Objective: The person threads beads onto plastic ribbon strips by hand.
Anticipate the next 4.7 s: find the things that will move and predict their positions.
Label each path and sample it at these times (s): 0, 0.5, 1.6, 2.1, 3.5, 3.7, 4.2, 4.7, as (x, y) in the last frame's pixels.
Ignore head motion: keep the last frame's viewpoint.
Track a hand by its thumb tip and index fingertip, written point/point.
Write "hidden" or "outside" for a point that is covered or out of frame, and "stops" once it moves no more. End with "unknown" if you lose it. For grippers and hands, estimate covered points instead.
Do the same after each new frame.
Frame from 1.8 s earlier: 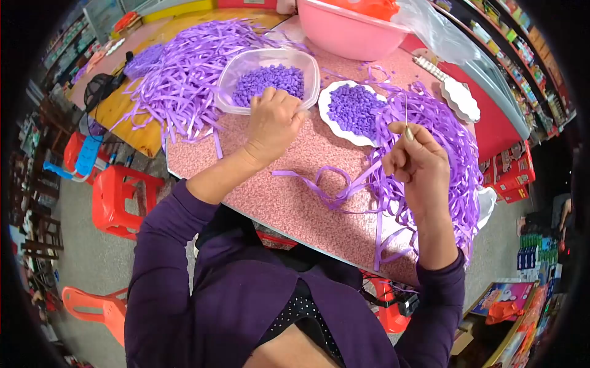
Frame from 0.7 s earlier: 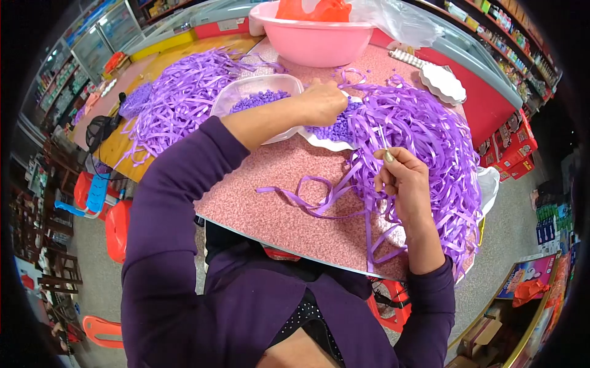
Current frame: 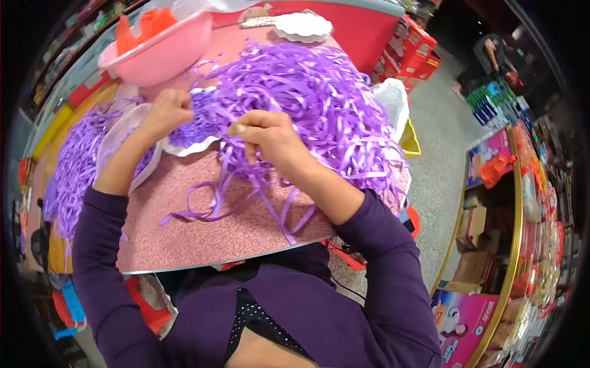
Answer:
thin metal needle: (203, 139) (185, 157) (178, 160) (193, 165) (182, 178) (183, 177) hidden hidden
small purple bead: hidden (165, 160) hidden (175, 174) (165, 182) (164, 182) hidden hidden
left hand: (196, 117)/(192, 114) (158, 165)/(162, 157) (179, 179)/(178, 170) (177, 180)/(171, 172) (168, 189)/(162, 178) (168, 190)/(162, 179) (167, 196)/(157, 191) (169, 200)/(161, 189)
right hand: (238, 130)/(231, 135) (207, 159)/(196, 155) (181, 164)/(186, 177) (210, 162)/(205, 160) (187, 179)/(183, 179) (190, 179)/(186, 176) (191, 189)/(189, 187) (187, 191)/(186, 187)

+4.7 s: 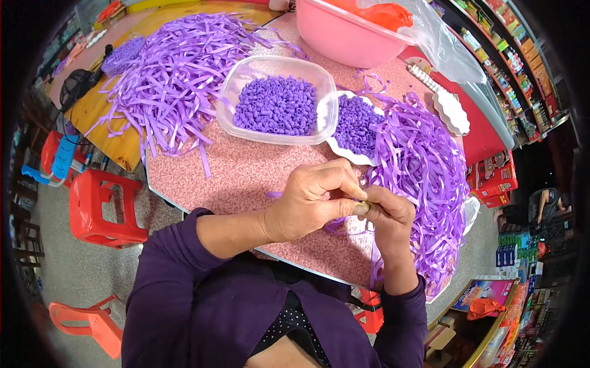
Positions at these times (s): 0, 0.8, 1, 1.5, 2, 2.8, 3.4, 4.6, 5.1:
thin metal needle: hidden hidden hidden hidden (370, 189) (370, 184) hidden hidden (357, 181)
purple ribbon strip: (334, 227) (334, 227) (334, 227) (334, 227) (334, 227) (334, 227) (334, 227) (294, 242) (306, 246)
small purple bead: hidden hidden hidden (296, 105) (348, 162) (364, 179) hidden hidden hidden
left hand: (361, 212)/(362, 198) (277, 128)/(278, 121) (280, 120)/(280, 113) (299, 91)/(299, 99) (345, 146)/(348, 151) (356, 174)/(359, 167) (263, 195)/(265, 185) (305, 175)/(309, 189) (344, 191)/(349, 172)
right hand: (358, 206)/(356, 201) (382, 188)/(375, 186) (381, 188)/(373, 188) (374, 193)/(369, 191) (377, 197)/(379, 190) (380, 193)/(382, 185) (380, 188)/(370, 189) (357, 200)/(350, 197) (369, 197)/(363, 184)

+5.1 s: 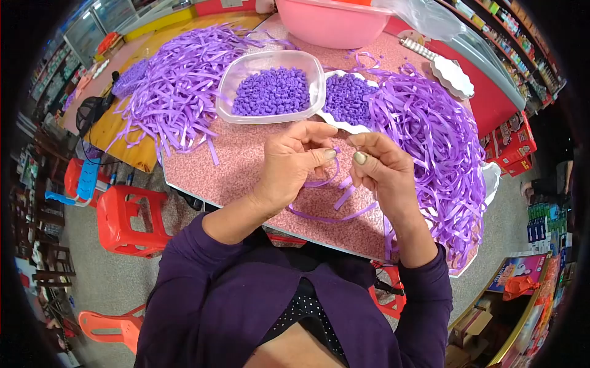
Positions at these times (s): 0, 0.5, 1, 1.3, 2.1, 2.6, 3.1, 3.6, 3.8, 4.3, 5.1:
thin metal needle: (343, 140) (348, 154) (348, 157) (349, 158) (351, 163) (340, 155) (346, 172) (339, 179) (348, 176) hidden hidden
purple ribbon strip: (309, 215) (310, 216) (299, 213) (298, 213) (302, 215) (301, 216) (305, 218) (308, 218) (308, 218) (310, 220) (318, 227)
small purple bead: hidden hidden hidden hidden hidden (356, 159) (340, 173) (346, 184) (346, 178) hidden hidden
left hand: (332, 152)/(334, 133) (339, 159)/(341, 156) (329, 154)/(334, 150) (330, 156)/(334, 153) (333, 166)/(335, 162) (326, 155)/(326, 154) (334, 178)/(336, 164) (329, 188)/(332, 176) (331, 189)/(339, 172) (332, 190)/(336, 178) (360, 162)/(359, 154)
right hand: (357, 153)/(351, 143) (355, 159)/(354, 156) (362, 161)/(360, 163) (363, 161)/(363, 169) (365, 168)/(365, 172) (372, 163)/(371, 157) (352, 171)/(355, 176) (351, 192)/(352, 186) (353, 185)/(353, 179) (348, 183)/(347, 183) (376, 179)/(373, 172)

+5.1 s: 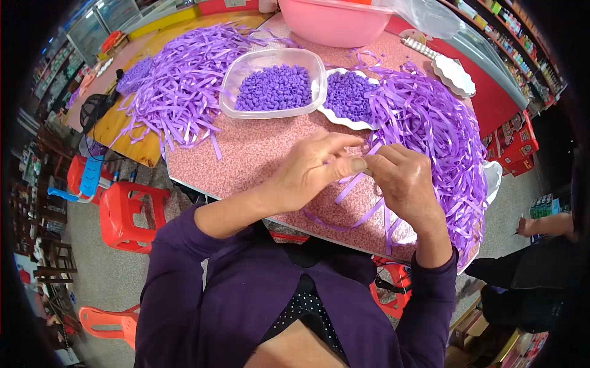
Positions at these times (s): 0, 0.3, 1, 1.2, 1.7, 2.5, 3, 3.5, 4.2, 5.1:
thin metal needle: hidden hidden hidden (478, 136) hidden hidden hidden hidden (397, 128) (373, 133)
purple ribbon strip: (318, 221) (310, 239) (252, 154) (322, 173) (162, 60) hidden hidden hidden hidden hidden
left hand: (359, 154)/(359, 147) (364, 163)/(360, 171) (335, 158)/(333, 164) (307, 166)/(309, 155) outside (349, 113)/(347, 109) (358, 116)/(355, 113) (353, 113)/(349, 111) (370, 99)/(375, 104) (365, 123)/(371, 124)
right hand: (376, 172)/(373, 165) (378, 170)/(377, 162) (400, 155)/(394, 158) (481, 128)/(476, 119) (416, 126)/(403, 127) (415, 133)/(402, 133) (413, 133)/(401, 134) (416, 133)/(403, 133) (408, 136)/(400, 134) (386, 145)/(384, 140)

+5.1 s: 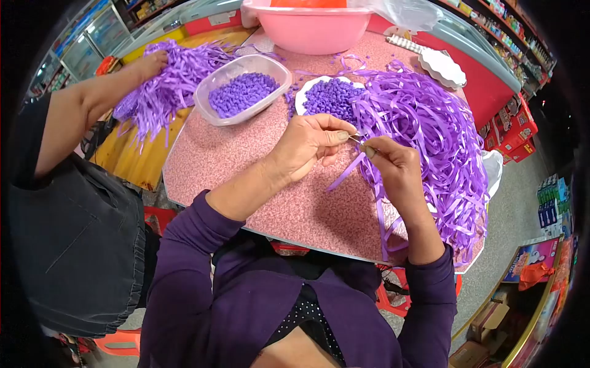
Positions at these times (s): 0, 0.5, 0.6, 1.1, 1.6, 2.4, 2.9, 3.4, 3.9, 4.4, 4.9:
clear plastic tub of purple beads: (242, 90) (242, 90) (242, 90) (242, 90) (242, 90) (242, 90) (242, 90) (229, 86) (257, 102) stops
thin metal needle: (356, 140) (353, 143) (351, 144) (351, 152) hidden hidden hidden hidden hidden hidden hidden
small purple bead: (349, 136) (341, 137) (339, 137) (342, 148) (344, 153) hidden hidden hidden hidden hidden hidden
left hand: (345, 132)/(353, 132) (342, 140)/(345, 133) (341, 142)/(343, 134) (341, 152)/(342, 142) (349, 160)/(351, 150) (341, 158)/(346, 149) (337, 165)/(340, 155) (245, 112)/(238, 113) (255, 96)/(254, 96) (260, 110)/(260, 105) (267, 104)/(265, 101)
right hand: (371, 151)/(369, 146) (365, 150)/(362, 147) (364, 152)/(362, 148) (361, 161)/(358, 152) (360, 162)/(351, 161) (358, 164)/(350, 160) (356, 158)/(349, 151) (371, 139)/(362, 147) (372, 145)/(360, 148) (366, 156)/(352, 152) (357, 160)/(349, 158)

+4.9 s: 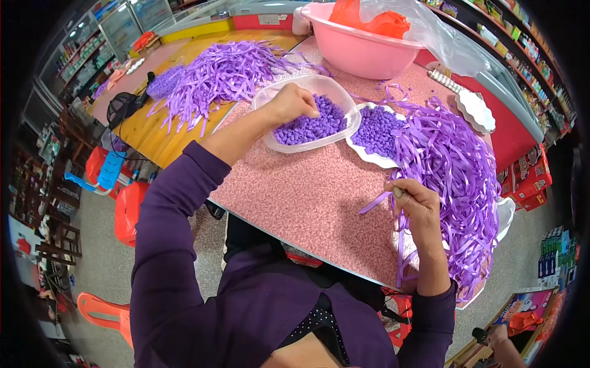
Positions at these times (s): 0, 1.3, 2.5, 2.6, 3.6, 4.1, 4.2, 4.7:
thin metal needle: hidden (379, 183) hidden hidden hidden (394, 175) (393, 171) (388, 180)
purple ribbon strip: (375, 201) (375, 201) (375, 201) (375, 201) (385, 193) (386, 191) (384, 190) (382, 188)
left hand: (316, 118)/(314, 116) (355, 173)/(361, 162) (364, 199)/(369, 184) (357, 209)/(366, 195) (370, 200)/(369, 200) (379, 183)/(386, 183) (374, 178)/(380, 169) (380, 188)/(384, 175)
right hand: (395, 192)/(388, 189) (391, 192)/(389, 186) (395, 190)/(394, 171) (405, 186)/(399, 172) (404, 181)/(397, 176) (400, 180)/(394, 175) (410, 177)/(405, 171) (386, 188)/(386, 186)

